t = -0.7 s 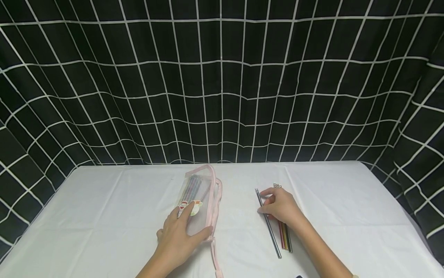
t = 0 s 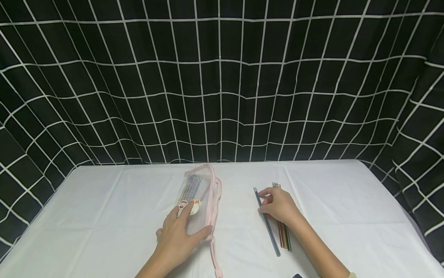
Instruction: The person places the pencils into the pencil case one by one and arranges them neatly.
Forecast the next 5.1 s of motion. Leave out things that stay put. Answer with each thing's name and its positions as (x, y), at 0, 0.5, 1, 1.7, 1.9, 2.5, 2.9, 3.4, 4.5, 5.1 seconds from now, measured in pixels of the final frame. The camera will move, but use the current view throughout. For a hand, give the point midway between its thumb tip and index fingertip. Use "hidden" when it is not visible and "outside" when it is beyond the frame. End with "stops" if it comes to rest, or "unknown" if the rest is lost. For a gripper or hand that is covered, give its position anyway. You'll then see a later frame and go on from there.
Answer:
blue striped pencil: (267, 222) (267, 221) (266, 220) (261, 214) (257, 211) (245, 206) (236, 202) (231, 199) (225, 196) (213, 203)
right hand: (266, 196) (267, 195) (267, 195) (263, 190) (260, 188) (250, 183) (243, 180) (243, 176) (242, 176) (229, 183)

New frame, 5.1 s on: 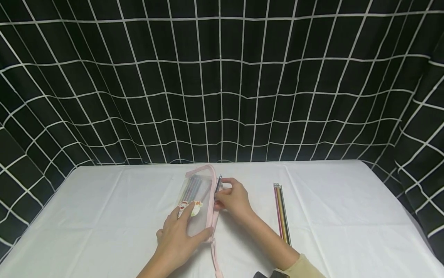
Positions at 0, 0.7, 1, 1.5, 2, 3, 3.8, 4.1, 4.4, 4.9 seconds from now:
right hand: (229, 184) (225, 188) (224, 186) (226, 179) (220, 176) (241, 176) (277, 177) (282, 178) (286, 180) (284, 183)

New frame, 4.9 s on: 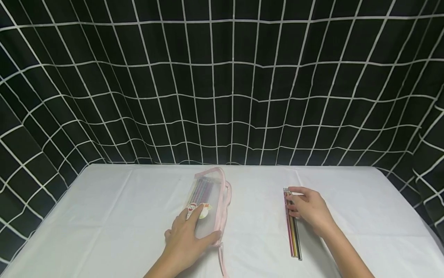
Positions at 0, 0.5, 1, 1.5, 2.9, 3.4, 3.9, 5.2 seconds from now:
red striped pencil: (288, 222) (287, 224) (284, 225) (282, 226) (282, 227) (280, 226) (275, 220) (247, 203)
right hand: (294, 187) (290, 189) (284, 195) (281, 202) (279, 202) (279, 201) (274, 196) (254, 181)

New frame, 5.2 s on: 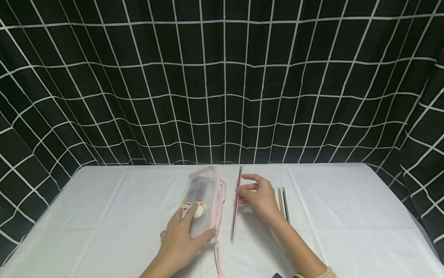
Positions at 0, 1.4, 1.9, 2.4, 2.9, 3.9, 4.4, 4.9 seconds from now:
red striped pencil: (237, 199) (219, 207) hidden hidden hidden hidden hidden hidden
yellow striped pencil: (282, 212) (282, 212) (282, 212) (282, 212) (282, 212) (282, 212) (280, 220) (276, 220)
right hand: (248, 180) (233, 191) (234, 191) (254, 188) (280, 185) (291, 185) (285, 192) (278, 197)

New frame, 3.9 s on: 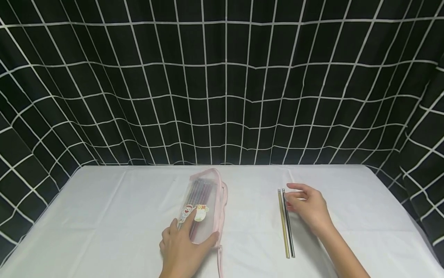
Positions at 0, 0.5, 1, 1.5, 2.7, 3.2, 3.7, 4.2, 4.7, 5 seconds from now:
yellow striped pencil: (284, 223) (283, 223) (277, 223) (275, 225) (275, 224) (272, 216) (260, 207) (250, 200) (242, 199) (237, 198)
right hand: (291, 186) (285, 193) (279, 199) (276, 204) (278, 204) (276, 197) (265, 188) (256, 183) (251, 181) (247, 180)

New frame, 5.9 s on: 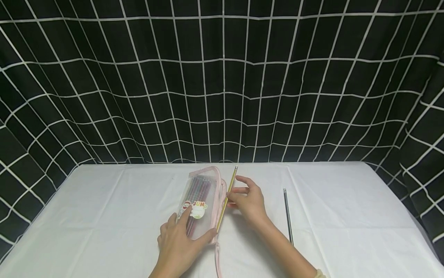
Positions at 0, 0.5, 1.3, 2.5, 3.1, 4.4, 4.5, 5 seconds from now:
yellow striped pencil: (227, 200) (220, 206) hidden hidden hidden hidden hidden hidden
right hand: (241, 181) (234, 188) (239, 188) (274, 182) (291, 190) (289, 195) (289, 194) (287, 191)

